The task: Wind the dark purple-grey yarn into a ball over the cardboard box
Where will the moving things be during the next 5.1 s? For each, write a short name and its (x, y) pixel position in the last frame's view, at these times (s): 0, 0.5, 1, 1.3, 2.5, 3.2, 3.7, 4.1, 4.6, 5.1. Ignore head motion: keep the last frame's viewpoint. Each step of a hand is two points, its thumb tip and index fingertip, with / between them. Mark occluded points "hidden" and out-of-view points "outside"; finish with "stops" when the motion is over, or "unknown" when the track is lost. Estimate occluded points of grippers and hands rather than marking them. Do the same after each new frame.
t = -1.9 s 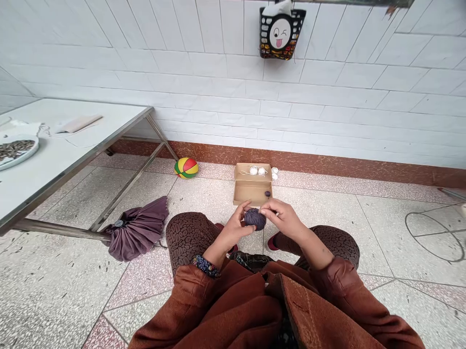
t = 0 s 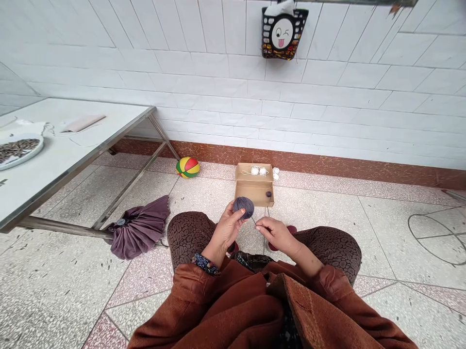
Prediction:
large purple-grey yarn ball: (243, 207) (257, 224) (256, 217) (251, 212) (243, 211) (253, 222) (247, 215) (261, 232) (245, 214) (247, 214)
left hand: (245, 210)/(242, 202) (259, 229)/(261, 209) (255, 223)/(257, 205) (251, 215)/(252, 206) (246, 214)/(242, 205) (249, 228)/(257, 211) (253, 222)/(249, 206) (259, 239)/(265, 217) (244, 218)/(247, 204) (249, 215)/(246, 207)
right hand: (257, 226)/(256, 230) (259, 213)/(257, 217) (266, 217)/(263, 221) (262, 223)/(260, 227) (255, 233)/(255, 237) (261, 216)/(259, 221) (255, 233)/(253, 235) (264, 214)/(262, 216) (261, 223)/(258, 226) (258, 230)/(257, 233)

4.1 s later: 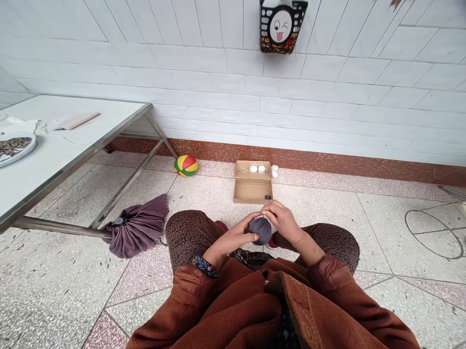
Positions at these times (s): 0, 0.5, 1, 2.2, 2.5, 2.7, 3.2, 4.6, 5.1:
large purple-grey yarn ball: (260, 230) (243, 212) (246, 211) (243, 212) (256, 228) (251, 219) (244, 210) (254, 222) (244, 209)
left hand: (258, 237)/(264, 215) (242, 216)/(246, 202) (247, 213)/(245, 205) (245, 216)/(244, 205) (254, 231)/(256, 207) (249, 224)/(252, 208) (245, 213)/(243, 203) (255, 228)/(254, 205) (241, 212)/(244, 200)
right hand: (263, 211)/(261, 214) (260, 221)/(257, 224) (257, 228)/(256, 231) (257, 230)/(255, 233) (258, 206)/(258, 211) (260, 211)/(258, 217) (252, 230)/(251, 234) (259, 209)/(257, 213) (257, 220)/(256, 225)

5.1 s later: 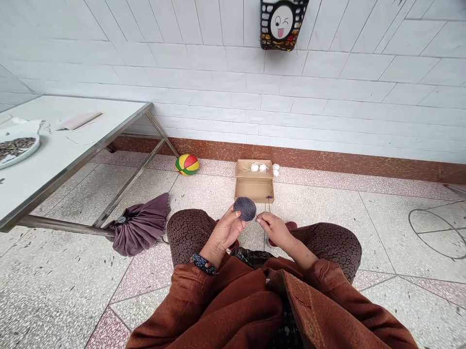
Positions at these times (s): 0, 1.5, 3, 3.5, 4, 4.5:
large purple-grey yarn ball: (245, 208) (244, 207) (253, 222) (250, 210) (252, 218) (254, 218)
left hand: (242, 211)/(244, 199) (250, 210)/(246, 198) (252, 229)/(257, 203) (250, 215)/(251, 201) (256, 226)/(254, 209) (254, 226)/(254, 203)
right hand: (258, 219)/(256, 224) (256, 222)/(255, 225) (261, 207)/(261, 213) (258, 221)/(257, 226) (260, 215)/(259, 219) (263, 215)/(261, 219)

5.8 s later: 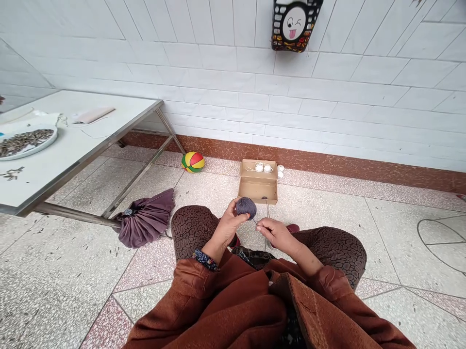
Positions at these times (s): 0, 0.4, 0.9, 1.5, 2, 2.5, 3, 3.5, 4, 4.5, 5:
large purple-grey yarn ball: (245, 208) (256, 218) (246, 207) (254, 218) (250, 210) (247, 211) (261, 228) (247, 210) (245, 210) (239, 200) (247, 193)
left hand: (250, 215)/(246, 199) (258, 230)/(258, 203) (249, 215)/(248, 199) (256, 229)/(257, 204) (250, 219)/(251, 200) (251, 219)/(247, 199) (258, 242)/(264, 206) (248, 223)/(250, 198) (249, 221)/(249, 198) (242, 208)/(242, 186) (252, 202)/(247, 180)
right hand: (257, 227)/(258, 232) (261, 215)/(259, 218) (258, 225)/(256, 228) (264, 216)/(258, 218) (259, 222)/(257, 227) (258, 227)/(254, 230) (264, 205)/(262, 209) (261, 219)/(258, 222) (253, 216)/(251, 218) stops

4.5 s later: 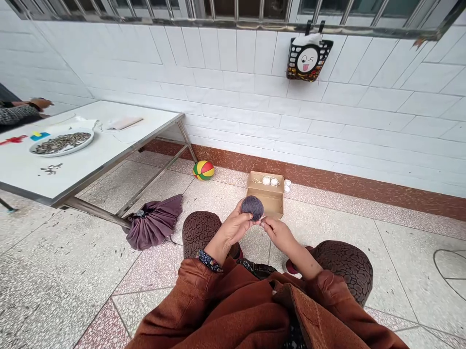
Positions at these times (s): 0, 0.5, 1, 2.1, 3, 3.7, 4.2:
large purple-grey yarn ball: (252, 208) (258, 202) (260, 215) (265, 224) (256, 210) (266, 223) (253, 214)
left hand: (255, 216)/(254, 196) (264, 212)/(259, 191) (257, 223)/(269, 202) (262, 232)/(268, 206) (253, 211)/(258, 204) (264, 226)/(267, 210) (257, 219)/(252, 207)
right hand: (263, 222)/(262, 227) (265, 221)/(261, 223) (268, 205)/(266, 210) (272, 209)/(271, 213) (259, 234)/(258, 237) (272, 211)/(271, 218) (262, 234)/(261, 239)

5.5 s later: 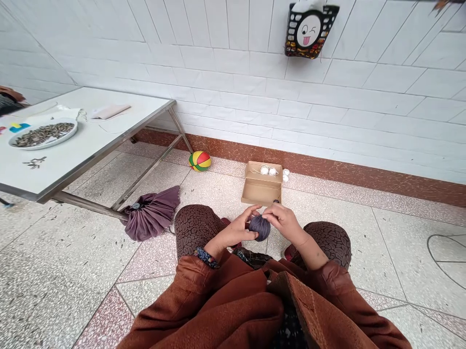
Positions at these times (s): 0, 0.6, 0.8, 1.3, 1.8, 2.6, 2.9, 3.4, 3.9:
large purple-grey yarn ball: (259, 227) (242, 209) (251, 216) (245, 209) (250, 216) (242, 208) (254, 220) (245, 208) (255, 223)
left hand: (258, 237)/(262, 208) (246, 214)/(243, 198) (251, 226)/(252, 201) (246, 215)/(247, 197) (253, 226)/(253, 203) (247, 215)/(242, 199) (254, 229)/(256, 207) (247, 213)/(245, 199) (252, 231)/(256, 202)
right hand: (263, 215)/(262, 218) (254, 235)/(252, 238) (259, 225)/(256, 227) (256, 223)/(254, 227) (257, 216)/(254, 219) (251, 231)/(249, 234) (259, 201)/(257, 205) (249, 230)/(249, 234) (258, 205)/(256, 209)

